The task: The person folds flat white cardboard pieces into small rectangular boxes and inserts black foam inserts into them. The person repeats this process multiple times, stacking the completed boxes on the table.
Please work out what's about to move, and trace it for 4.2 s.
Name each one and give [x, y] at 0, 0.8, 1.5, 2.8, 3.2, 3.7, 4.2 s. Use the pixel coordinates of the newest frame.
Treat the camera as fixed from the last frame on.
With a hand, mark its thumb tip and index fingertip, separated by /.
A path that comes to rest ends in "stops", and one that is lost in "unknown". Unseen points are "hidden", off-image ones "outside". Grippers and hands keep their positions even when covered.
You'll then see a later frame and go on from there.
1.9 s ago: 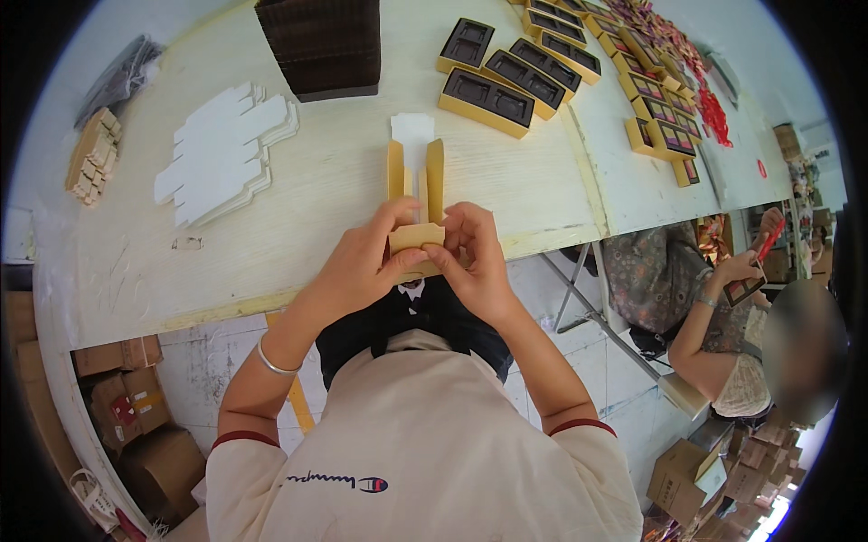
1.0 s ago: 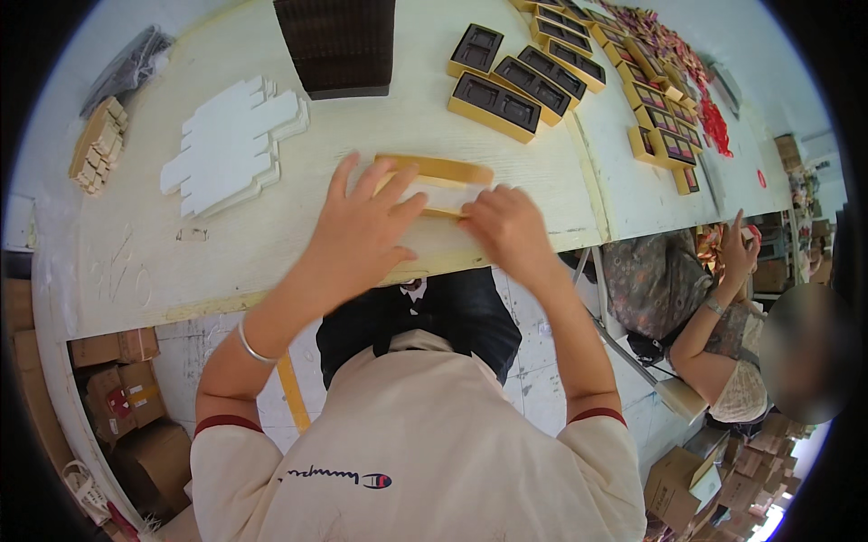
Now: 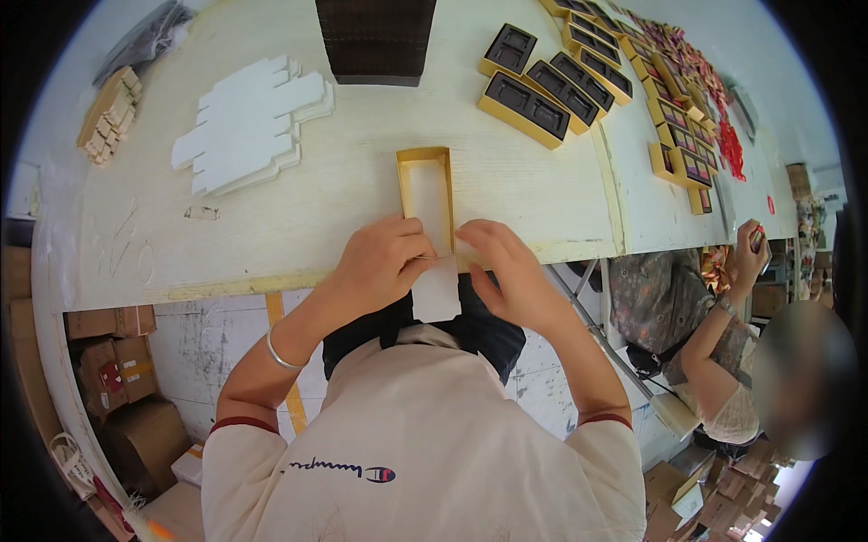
gold and white cardboard box: [427, 210] [433, 195] [444, 198] [423, 200] [424, 210] [458, 219] [445, 216]
black tray insert: hidden hidden hidden outside [500, 194] [462, 208] [448, 210]
left hand: [433, 263]/[425, 258] [430, 242]/[430, 227] [430, 254]/[433, 214] [408, 242]/[394, 178] [413, 246]/[412, 168] [423, 251]/[439, 179] [426, 254]/[453, 165]
right hand: [470, 273]/[459, 247] [457, 249]/[450, 232] [441, 260]/[433, 229] outside [518, 136]/[518, 151] [513, 228]/[510, 196] [467, 259]/[474, 236]

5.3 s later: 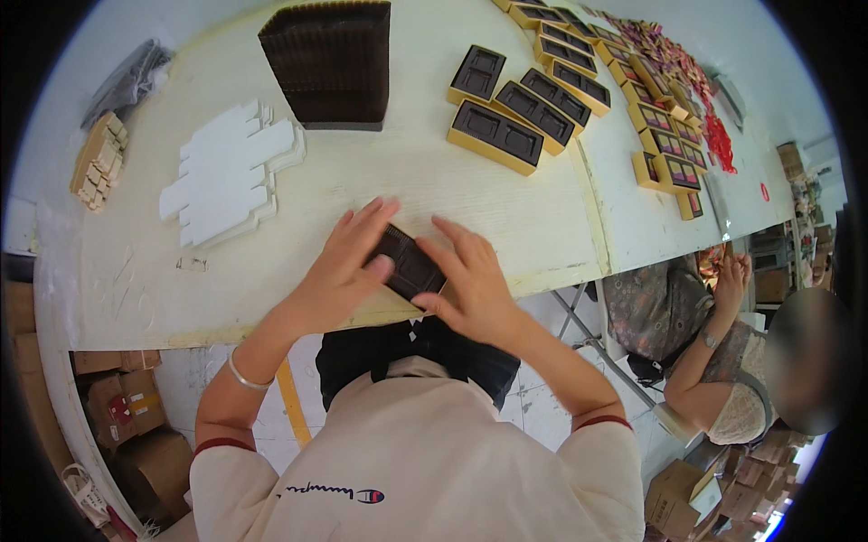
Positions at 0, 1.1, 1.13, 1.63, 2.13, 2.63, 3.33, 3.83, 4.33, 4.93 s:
gold and white cardboard box: [406, 267] [517, 122] stops
black tray insert: [407, 264] [519, 116] stops
gold and white cardboard box: [225, 171] [223, 173] [226, 173] [226, 169] [380, 272] [415, 252] [414, 254] [418, 263] [434, 267] [430, 272]
left hand: [393, 272]/[396, 211] [244, 236]/[231, 209] [240, 242]/[230, 216] [227, 229]/[224, 207] [392, 341]/[380, 336] [396, 316]/[408, 290] [397, 290]/[388, 282] [372, 262]/[366, 210] [401, 244]/[422, 233] [400, 257]/[404, 264]
right hand: [419, 293]/[422, 241] [526, 152]/[534, 120] [520, 154]/[528, 121] [511, 190]/[511, 158] [430, 339]/[428, 317] [463, 296]/[458, 280] [455, 289]/[458, 284] [425, 351]/[419, 301] [431, 321]/[440, 304] [442, 318]/[436, 291]

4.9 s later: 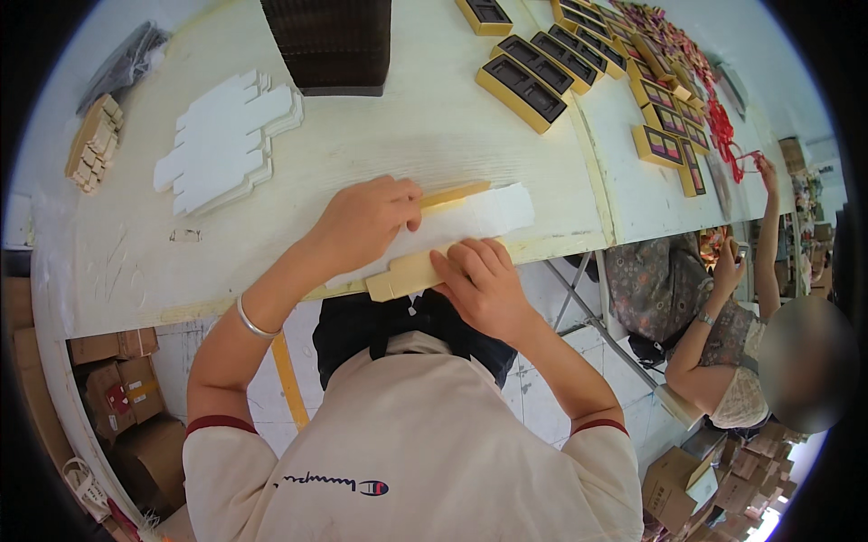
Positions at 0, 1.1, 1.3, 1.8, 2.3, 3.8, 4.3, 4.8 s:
gold and white cardboard box: [431, 236] [436, 232] [434, 231] [432, 209] [434, 202] [422, 184] [403, 215] [392, 197]
left hand: [400, 221]/[404, 228] [401, 300]/[407, 264] [373, 292]/[398, 255] [425, 268]/[416, 256] [428, 262]/[426, 246] [397, 215]/[399, 196] [386, 273]/[380, 250] [401, 246]/[400, 244]
right hand: [443, 286]/[437, 256] [434, 289]/[437, 259] [432, 291]/[444, 265] [441, 269]/[434, 252] [446, 267]/[449, 229] [476, 221]/[479, 213] [449, 254]/[431, 242] [432, 257]/[413, 221]

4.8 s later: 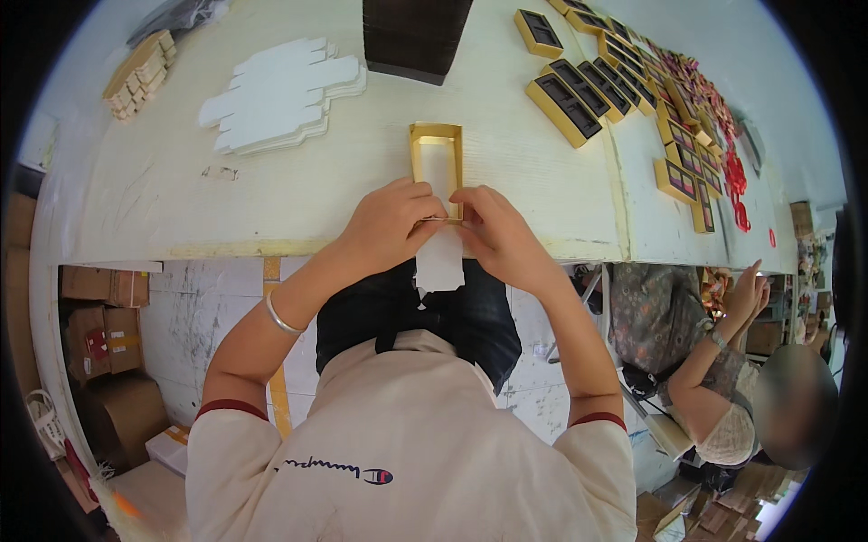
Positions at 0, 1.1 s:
left hand: [436, 223]/[435, 222] [442, 203]/[443, 180]
right hand: [463, 240]/[454, 200] [459, 220]/[456, 187]

